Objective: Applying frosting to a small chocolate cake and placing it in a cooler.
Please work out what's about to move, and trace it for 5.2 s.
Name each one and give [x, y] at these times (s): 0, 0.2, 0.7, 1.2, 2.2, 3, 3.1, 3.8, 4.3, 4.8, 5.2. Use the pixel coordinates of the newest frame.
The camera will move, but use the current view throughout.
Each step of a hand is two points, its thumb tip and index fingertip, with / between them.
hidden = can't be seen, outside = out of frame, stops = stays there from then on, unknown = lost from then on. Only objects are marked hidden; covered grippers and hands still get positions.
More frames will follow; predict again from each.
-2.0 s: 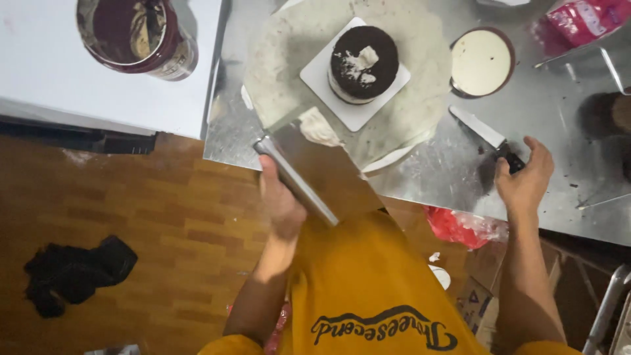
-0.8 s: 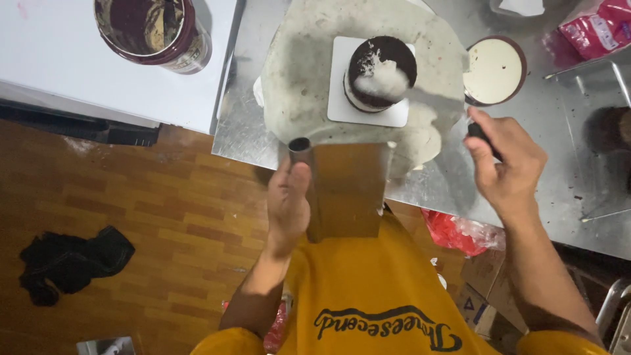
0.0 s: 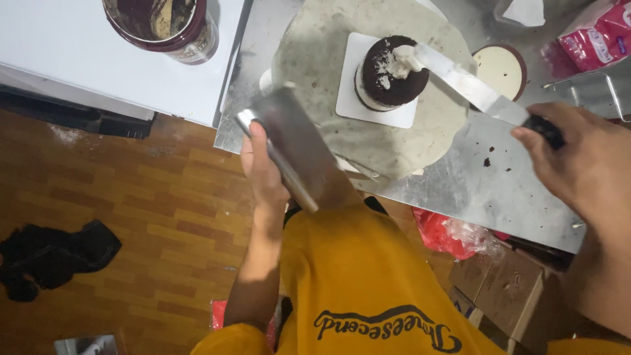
metal bench scraper: [296, 150] [288, 147] [295, 150] [306, 178] [292, 167] [300, 183] [297, 177] [300, 181] [306, 193] [299, 184] [297, 183]
black-handled offset spatula: [495, 104] [510, 99] [457, 108] [478, 105] [445, 117] [430, 108] [424, 118] [436, 113] [427, 131] [424, 138] [456, 125]
small chocolate cake on a white square board: [390, 74] [390, 74] [392, 75] [390, 69] [392, 62] [380, 60] [380, 62] [378, 69] [379, 73] stops
left hand: [251, 127]/[273, 108] [238, 120]/[259, 103] [243, 122]/[268, 107] [271, 143]/[284, 134] [251, 136]/[265, 122] [270, 148]/[279, 138] [263, 143]/[274, 132] [269, 149]/[276, 135] [280, 156]/[286, 144] [269, 151]/[279, 139] [265, 152]/[274, 139]
right hand: [507, 134]/[531, 116] [544, 115]/[554, 104] [499, 119]/[504, 107] [522, 113]/[517, 107] [469, 131]/[478, 113] [457, 123]/[468, 110] [449, 138]/[460, 117] [464, 129]/[475, 113] [451, 154]/[458, 133] [453, 160]/[463, 142] [483, 146]/[497, 132]

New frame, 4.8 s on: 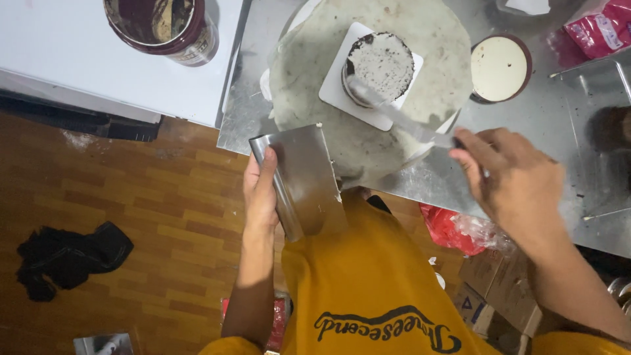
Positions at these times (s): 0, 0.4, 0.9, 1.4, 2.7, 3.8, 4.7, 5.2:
black-handled offset spatula: [424, 133] [456, 119] [449, 118] [455, 122] [427, 133] [457, 114] [458, 97] [456, 94]
small chocolate cake on a white square board: [379, 70] [379, 70] [384, 72] [386, 72] [392, 66] [390, 60] [383, 56] [376, 57]
left hand: [270, 150]/[280, 138] [266, 151]/[275, 139] [278, 153]/[285, 141] [276, 151]/[287, 140] [283, 157]/[288, 145] [278, 152]/[286, 137] [284, 155]/[288, 148] [273, 143]/[282, 130]
right hand: [453, 154]/[464, 136] [485, 139]/[498, 125] [476, 128]/[489, 113] [472, 142]/[484, 125] [453, 151]/[466, 134] [483, 127]/[495, 119] [486, 106]/[493, 101] [479, 110]/[484, 101]

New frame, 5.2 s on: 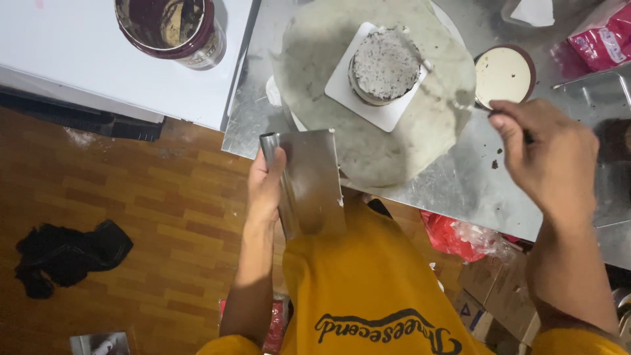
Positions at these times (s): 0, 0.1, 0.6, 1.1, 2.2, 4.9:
metal bench scraper: [306, 183] [307, 187] [307, 188] [342, 198] [329, 198] [332, 204]
black-handled offset spatula: [461, 106] [465, 96] [424, 119] [393, 158] [471, 50] hidden
small chocolate cake on a white square board: [384, 67] [384, 67] [384, 67] [384, 67] [386, 66] [389, 82]
left hand: [278, 150]/[287, 136] [282, 154]/[289, 140] [280, 154]/[286, 143] [301, 150]/[316, 149] [304, 169]/[303, 153] [317, 174]/[317, 149]
right hand: [484, 123]/[488, 113] [498, 109]/[504, 104] [457, 127]/[469, 117] [416, 170]/[416, 149] [513, 47]/[527, 35] unknown

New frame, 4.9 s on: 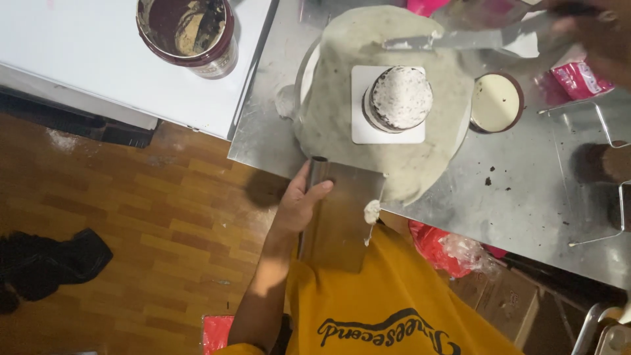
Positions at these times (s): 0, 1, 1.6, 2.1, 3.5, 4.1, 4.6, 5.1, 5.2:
metal bench scraper: [340, 215] [337, 210] [330, 207] [325, 190] [340, 212] [328, 207] [336, 215] [322, 201] [317, 199]
black-handled offset spatula: hidden [460, 88] [447, 101] [453, 101] [458, 106] [475, 61] [454, 56] [432, 51] [426, 59]
small chocolate cake on a white square board: [398, 100] [392, 97] [393, 90] [398, 86] [405, 97] [400, 100] [401, 96] [398, 100] [396, 100]
left hand: [327, 184]/[326, 160] [319, 180]/[321, 160] [318, 178]/[319, 156] [306, 164]/[306, 147] [324, 180]/[326, 162] [312, 177]/[313, 160] [320, 187]/[322, 166] [300, 172]/[301, 154] [297, 169]/[298, 151]

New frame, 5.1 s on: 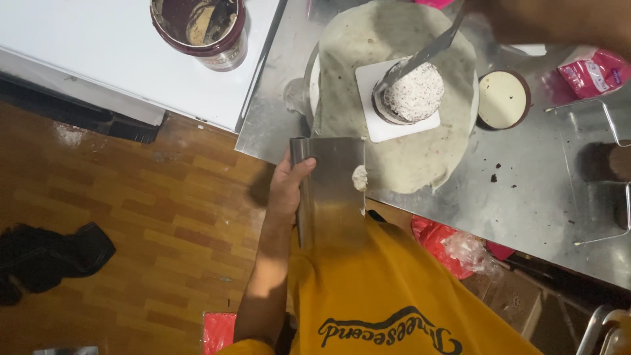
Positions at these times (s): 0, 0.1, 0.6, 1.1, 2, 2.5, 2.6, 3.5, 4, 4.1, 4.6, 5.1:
metal bench scraper: [330, 192] [326, 190] [320, 185] [317, 186] [320, 191] [323, 184] [322, 184] [392, 217] [463, 210] [472, 215] [486, 205] [435, 175]
black-handled offset spatula: [444, 41] [439, 48] [515, 47] [525, 55] [511, 105] [500, 66] [494, 60] [488, 149] [575, 207] [589, 224] [545, 215] [501, 191]
left hand: [309, 162]/[310, 145] [306, 159]/[307, 141] [300, 155]/[300, 135] [297, 156]/[299, 136] [305, 160]/[306, 145] [309, 156]/[309, 139] [308, 156]/[308, 139] [383, 159]/[384, 154] [494, 163]/[489, 158] [507, 168]/[502, 165] [532, 176]/[514, 163] [461, 148]/[439, 132]
right hand: [476, 16]/[467, 11] [472, 32]/[449, 19] [518, 47]/[496, 32] [540, 56]/[525, 33] [572, 119]/[582, 99] [590, 79]/[581, 69] [575, 65]/[573, 54] [530, 165]/[540, 142] [609, 225]/[622, 213] [619, 243]/[619, 232] [563, 238]/[565, 228] [514, 203]/[522, 190]

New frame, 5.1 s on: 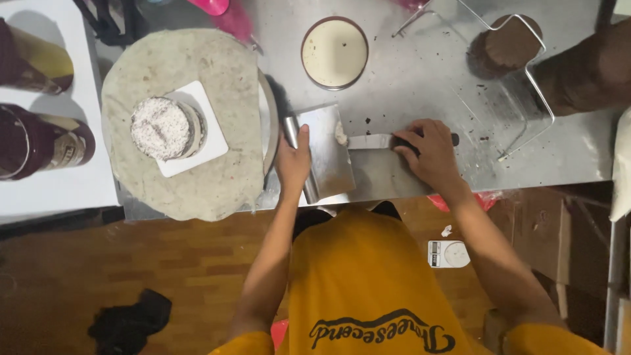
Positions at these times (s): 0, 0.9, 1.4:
metal bench scraper: [321, 154] [279, 199] [279, 199]
left hand: [306, 127]/[287, 118] [179, 183]/[153, 173] [172, 177]/[154, 166]
right hand: [399, 150]/[399, 135] [238, 146]/[232, 131] [226, 149]/[226, 138]

